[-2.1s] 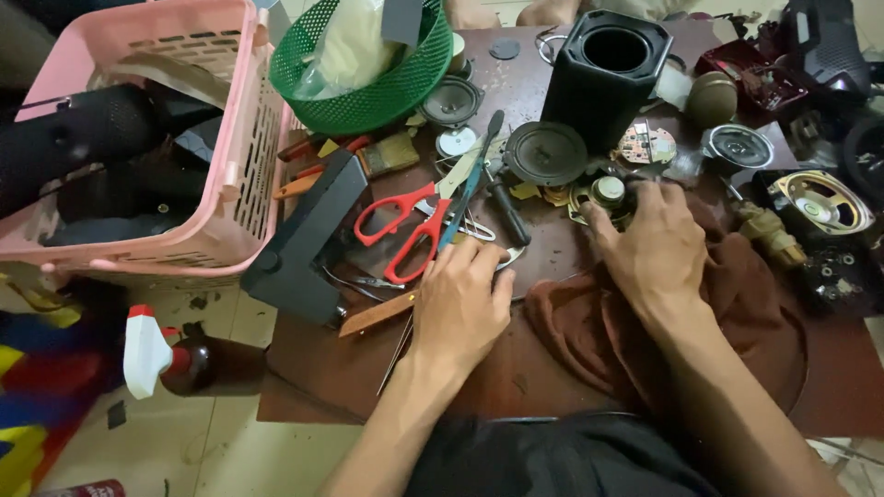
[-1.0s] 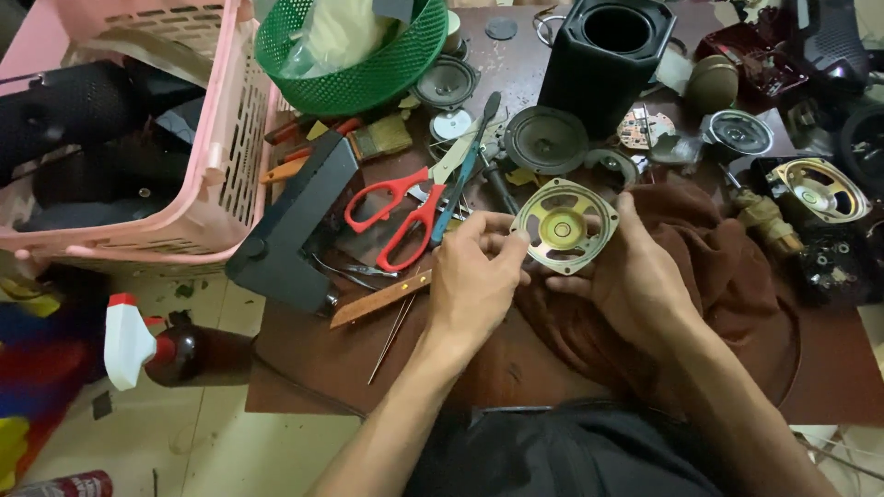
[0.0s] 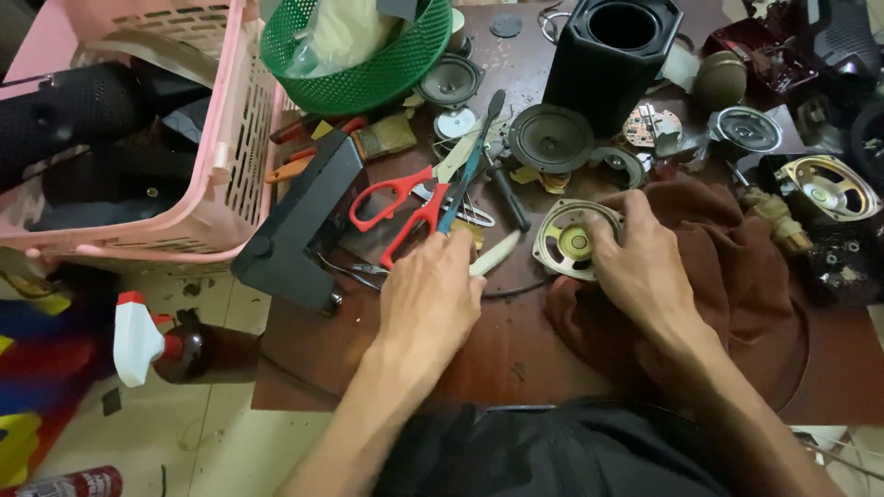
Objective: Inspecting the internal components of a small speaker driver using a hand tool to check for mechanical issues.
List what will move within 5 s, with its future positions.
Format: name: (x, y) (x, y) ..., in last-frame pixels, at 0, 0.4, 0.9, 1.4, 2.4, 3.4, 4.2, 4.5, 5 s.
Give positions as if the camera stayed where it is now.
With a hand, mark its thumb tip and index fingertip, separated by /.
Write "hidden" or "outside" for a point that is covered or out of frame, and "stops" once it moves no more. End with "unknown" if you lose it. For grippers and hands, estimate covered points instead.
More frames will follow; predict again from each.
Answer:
small brass-coloured speaker driver frame: (577, 240) (580, 234) (570, 238) (560, 244) (559, 254) stops
wooden-handled knife: (449, 283) (479, 294) (499, 297) (460, 296) (475, 268) (456, 275) (457, 263) (456, 258) (447, 262)
left hand: (478, 285)/(468, 266) (499, 233)/(476, 230) (500, 254)/(498, 229) (498, 256)/(503, 241) (509, 250)/(516, 251) (500, 249)/(511, 243) (501, 239)/(511, 235) (507, 239)/(515, 235) (501, 244)/(507, 240)
right hand: (586, 220)/(596, 210) (558, 225)/(599, 183) (538, 274)/(585, 192) (529, 272)/(570, 203) (526, 282)/(563, 217) (532, 284)/(562, 216) stops

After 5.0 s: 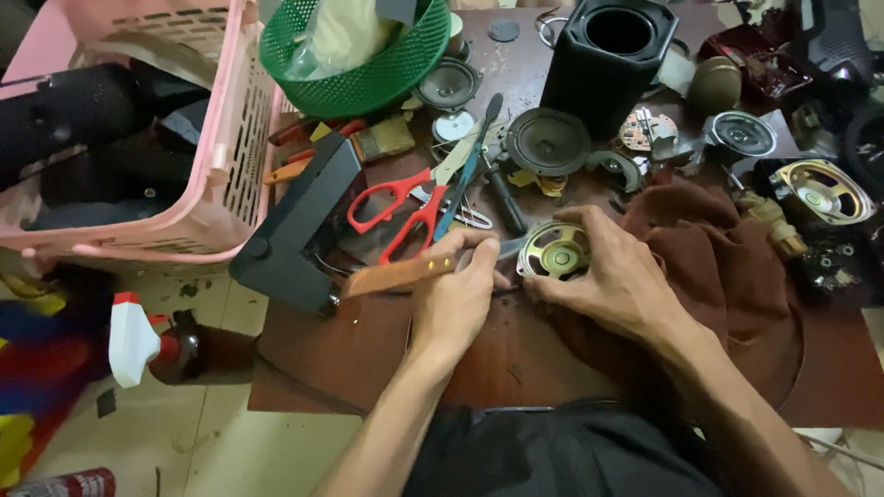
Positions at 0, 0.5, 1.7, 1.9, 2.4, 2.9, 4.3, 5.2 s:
wooden-handled knife: (443, 264) (454, 250) (461, 269) (466, 256) (455, 239) (439, 244) (440, 253) (455, 278)

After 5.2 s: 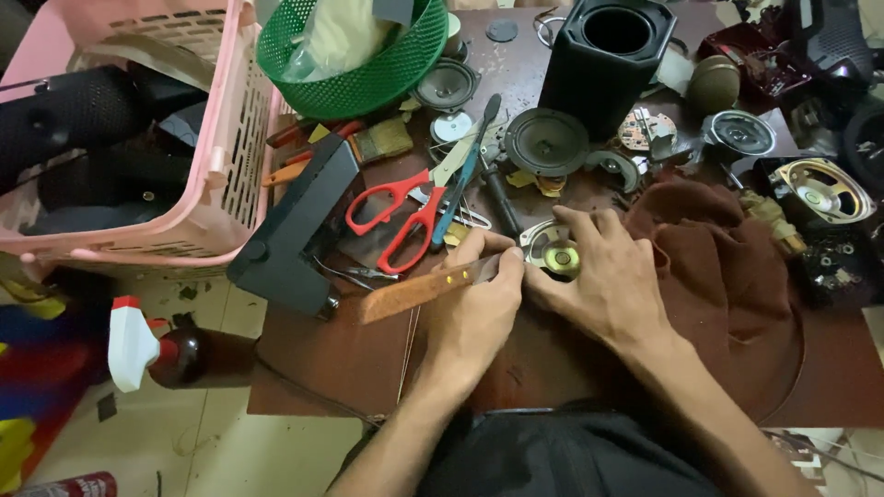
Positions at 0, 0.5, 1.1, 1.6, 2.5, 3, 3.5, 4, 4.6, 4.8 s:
wooden-handled knife: (454, 279) (454, 280) (456, 264) (448, 253) (442, 277) (454, 253) (430, 239) (452, 271) (444, 288) (459, 284)
left hand: (512, 253)/(512, 251) (507, 252)/(509, 247) (505, 244)/(511, 241) (502, 238)/(507, 233) (504, 249)/(508, 244) (514, 234)/(518, 234) (508, 236)/(510, 230) (510, 243)/(517, 237) (497, 239)/(498, 234) (513, 238)/(515, 235)
right hand: (527, 272)/(556, 210) (520, 270)/(563, 209) (523, 269)/(564, 208) (521, 270)/(560, 209) (519, 274)/(554, 209) (520, 275)/(551, 210) (524, 285)/(551, 202) (527, 284)/(553, 211) (538, 278)/(575, 198) (524, 279)/(575, 210)

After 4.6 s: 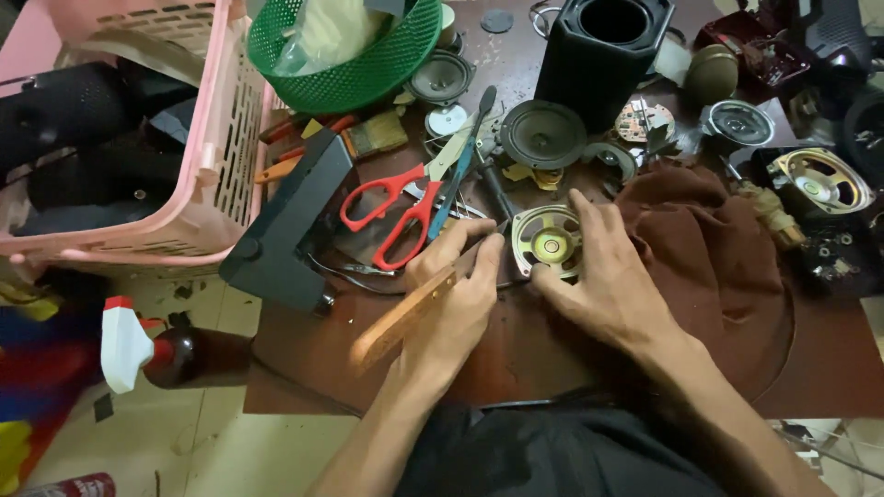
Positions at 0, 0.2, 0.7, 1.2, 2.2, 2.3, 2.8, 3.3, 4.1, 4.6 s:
wooden-handled knife: (441, 284) (456, 281) (478, 284) (488, 286) (488, 276) (486, 277) (500, 284) (475, 278) (506, 295) (504, 294)
left hand: (493, 235)/(495, 229) (510, 234)/(512, 230) (528, 234)/(526, 232) (529, 240)/(528, 237) (548, 242)/(556, 241) (549, 243)/(559, 239) (559, 246)/(566, 247) (516, 233)/(515, 234) (540, 240)/(541, 238) (526, 236)/(526, 236)
right hand: (536, 274)/(572, 192) (522, 274)/(572, 204) (527, 302)/(561, 218) (525, 295)/(555, 224) (536, 286)/(560, 233) (534, 282)/(560, 234) (538, 290)/(558, 230) (524, 291)/(562, 228) (535, 295)/(558, 231) (535, 288)/(558, 230)

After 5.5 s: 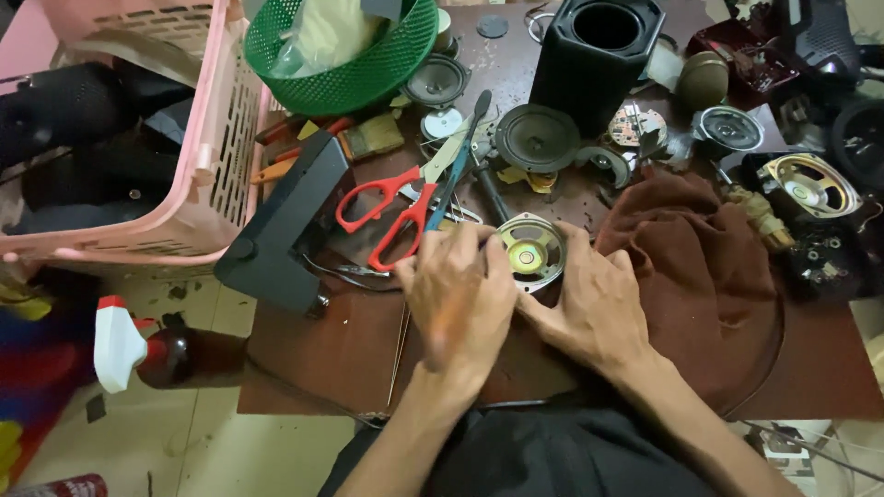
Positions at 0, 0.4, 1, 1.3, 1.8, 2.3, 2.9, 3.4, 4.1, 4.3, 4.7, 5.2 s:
small brass-coloured speaker driver frame: (529, 253) (528, 255) (530, 254) (534, 254) (533, 240) (536, 240) (535, 238) (534, 237) (533, 238) (532, 240) (533, 240) (543, 236)
wooden-handled knife: (459, 294) (452, 265) (450, 272) (473, 266) (469, 271) (482, 279) (484, 261) (453, 218) (453, 199) (463, 205) (472, 246) (492, 259)
left hand: (494, 244)/(491, 242) (491, 235)/(495, 238) (497, 239)/(497, 237) (529, 238)/(531, 235) (514, 239)/(513, 237) (528, 224)/(525, 222) (528, 215)/(526, 218) (511, 204)/(510, 208) (529, 194)/(528, 195) (536, 203)/(534, 206) (527, 219)/(528, 214) (540, 218)/(537, 216)
right hand: (517, 298)/(556, 231) (512, 296)/(554, 228) (514, 296)/(552, 224) (517, 297)/(547, 225) (559, 265)/(574, 177) (521, 278)/(559, 207) (526, 274)/(557, 209) (516, 273)/(557, 205) (514, 276)/(554, 202) (515, 276)/(553, 203) (519, 276)/(556, 205) (527, 271)/(561, 205)

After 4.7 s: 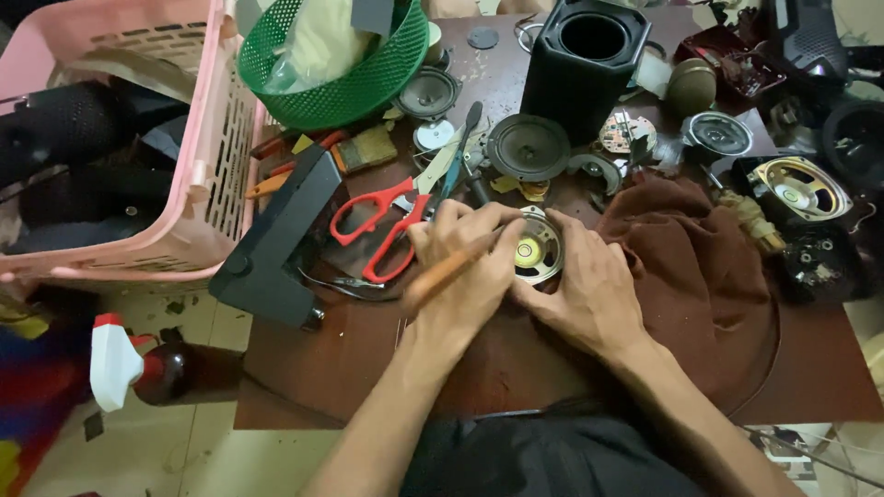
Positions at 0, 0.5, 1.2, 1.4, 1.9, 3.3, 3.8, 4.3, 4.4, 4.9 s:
wooden-handled knife: (466, 255) (485, 268) (480, 254) (480, 247) (467, 231) (433, 281) (437, 269) (435, 248) (435, 253) (437, 235)
left hand: (519, 227)/(520, 222) (532, 227)/(529, 224) (532, 232)/(534, 232) (529, 219)/(527, 224) (523, 220)/(522, 226) (473, 240)/(478, 245) (482, 242)/(484, 245) (480, 233)/(484, 240) (476, 235)/(479, 240) (479, 228)/(481, 233)
right hand: (513, 284)/(549, 212) (521, 279)/(554, 213) (525, 279)/(553, 209) (523, 280)/(551, 213) (523, 282)/(550, 216) (495, 276)/(543, 208) stops

